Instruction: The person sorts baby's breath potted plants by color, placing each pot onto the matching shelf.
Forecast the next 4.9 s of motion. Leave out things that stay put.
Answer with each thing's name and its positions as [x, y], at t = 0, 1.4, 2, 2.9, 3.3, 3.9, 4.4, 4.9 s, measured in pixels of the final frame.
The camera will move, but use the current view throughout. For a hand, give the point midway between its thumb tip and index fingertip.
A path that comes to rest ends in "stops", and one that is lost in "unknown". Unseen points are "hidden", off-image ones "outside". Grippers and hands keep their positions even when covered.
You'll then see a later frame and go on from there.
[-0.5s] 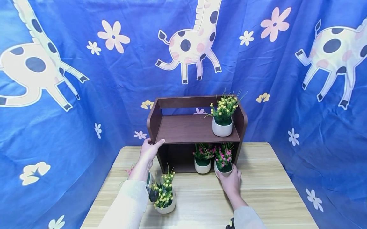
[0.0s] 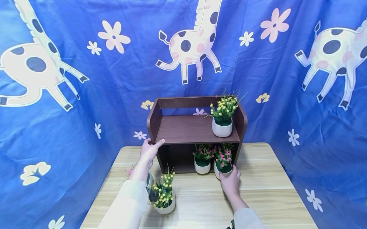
right hand: [218, 169] [216, 163] [216, 162] [216, 163] [217, 167] [209, 179] [197, 191] [181, 201]

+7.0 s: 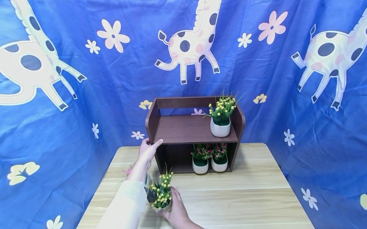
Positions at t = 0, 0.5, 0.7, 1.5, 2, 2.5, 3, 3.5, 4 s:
yellow baby's breath in white pot: [162, 197] [162, 197] [162, 196] [163, 197] [165, 197] [170, 195] [177, 190] [182, 187] [185, 183]
right hand: [155, 200] [154, 199] [154, 199] [155, 200] [156, 200] [162, 197] [168, 194] [173, 191] [176, 187]

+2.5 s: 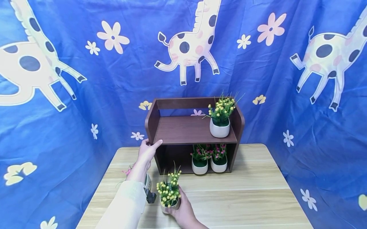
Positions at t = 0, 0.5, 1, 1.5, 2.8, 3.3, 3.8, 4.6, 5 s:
yellow baby's breath in white pot: [170, 195] [177, 191] [182, 188] [184, 184] [186, 155] [185, 139] [183, 132] [181, 127] [180, 124]
right hand: [161, 198] [168, 195] [173, 192] [175, 188] [176, 158] [175, 144] [176, 138] [173, 130] [173, 128]

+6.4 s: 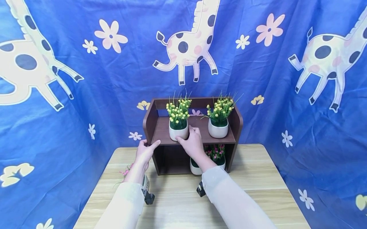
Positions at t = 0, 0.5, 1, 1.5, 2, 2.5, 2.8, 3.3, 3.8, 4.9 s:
left hand: [145, 141] [144, 141] [144, 141] [144, 141] [144, 145] [146, 159] [148, 169] [145, 186] [139, 201] [123, 202]
right hand: [172, 131] [174, 135] [178, 146] [194, 159] [215, 152] [229, 141] [228, 136] [226, 134] [226, 134] [226, 137]

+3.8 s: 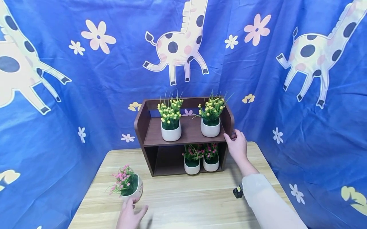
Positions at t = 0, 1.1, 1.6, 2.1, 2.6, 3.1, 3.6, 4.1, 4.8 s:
pink baby's breath in white pot: [129, 184] [129, 184] [129, 184] [128, 183] [129, 183] [129, 184] [136, 187] [148, 188] [157, 187]
left hand: [133, 204] [117, 206] [120, 199] [122, 192] [122, 191] [122, 192] [129, 194] [141, 195] [151, 195]

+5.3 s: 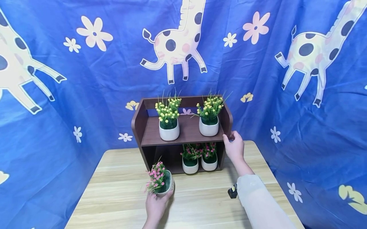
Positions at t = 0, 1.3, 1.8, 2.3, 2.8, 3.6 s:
pink baby's breath in white pot: [161, 181] [163, 169] [163, 165] [164, 162] stops
left hand: [154, 188] [156, 176] [158, 173] [157, 171] [158, 169] [159, 168]

